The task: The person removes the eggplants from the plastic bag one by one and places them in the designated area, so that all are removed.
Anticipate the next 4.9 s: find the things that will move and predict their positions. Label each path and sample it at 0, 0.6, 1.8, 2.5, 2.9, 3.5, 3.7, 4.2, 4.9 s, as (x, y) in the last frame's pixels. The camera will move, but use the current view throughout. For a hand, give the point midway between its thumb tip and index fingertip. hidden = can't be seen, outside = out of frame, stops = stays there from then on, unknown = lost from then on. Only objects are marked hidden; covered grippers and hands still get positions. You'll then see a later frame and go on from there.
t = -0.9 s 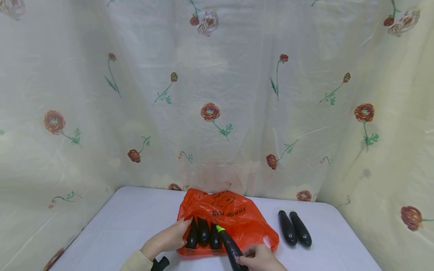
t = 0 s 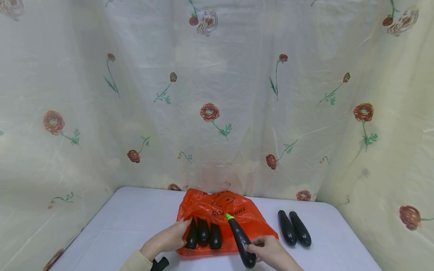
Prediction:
dark purple eggplant: (241, 242) (261, 224) (300, 215) (310, 221) (313, 223) (315, 228) stops
right hand: (250, 240) (268, 224) (305, 213) (313, 219) (315, 221) (319, 225) (319, 226) (319, 228) (322, 226)

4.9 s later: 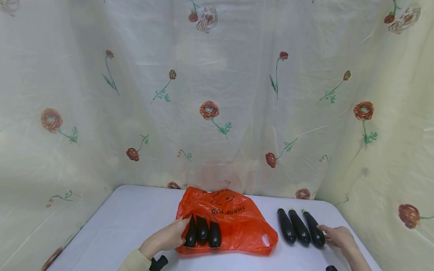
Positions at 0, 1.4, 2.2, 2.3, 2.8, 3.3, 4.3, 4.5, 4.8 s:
right hand: (321, 224) (279, 211) (244, 214) (240, 216) (231, 221) (227, 223) (222, 231) stops

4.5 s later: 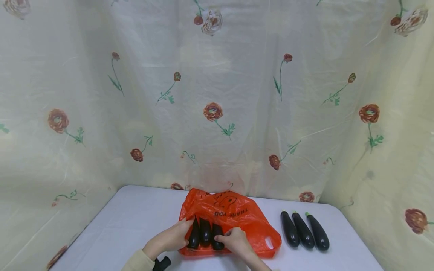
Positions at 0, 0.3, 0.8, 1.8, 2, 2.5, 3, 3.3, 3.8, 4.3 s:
dark purple eggplant: (218, 236) (218, 236) (222, 238) (227, 243) (228, 245) (228, 248) (235, 245) (244, 238) (263, 224) (284, 218)
right hand: (224, 234) (224, 233) (228, 232) (235, 241) (237, 244) (238, 251) (245, 245) (254, 237) (271, 223) (290, 218)

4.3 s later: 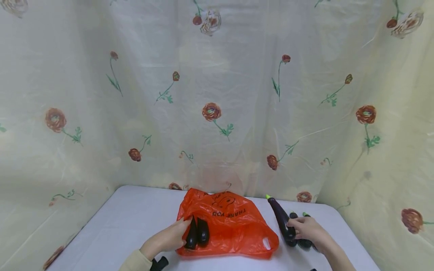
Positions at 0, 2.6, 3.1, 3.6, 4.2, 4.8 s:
dark purple eggplant: (282, 218) hidden (329, 235) stops

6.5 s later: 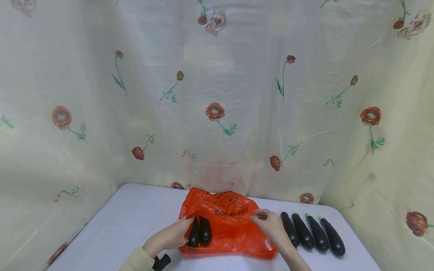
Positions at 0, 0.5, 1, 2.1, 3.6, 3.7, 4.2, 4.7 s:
dark purple eggplant: (205, 230) (205, 230) (205, 230) (204, 230) (209, 230) (210, 232) (216, 235) (222, 241)
right hand: (256, 210) (235, 216) (226, 221) (212, 228) (218, 233) (220, 233) (226, 236) (231, 241)

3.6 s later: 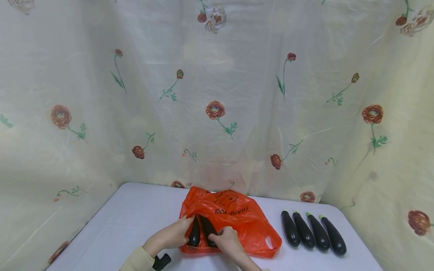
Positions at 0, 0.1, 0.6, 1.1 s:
dark purple eggplant: (209, 230) (210, 231) (217, 234) (223, 240)
right hand: (219, 232) (220, 232) (226, 235) (232, 240)

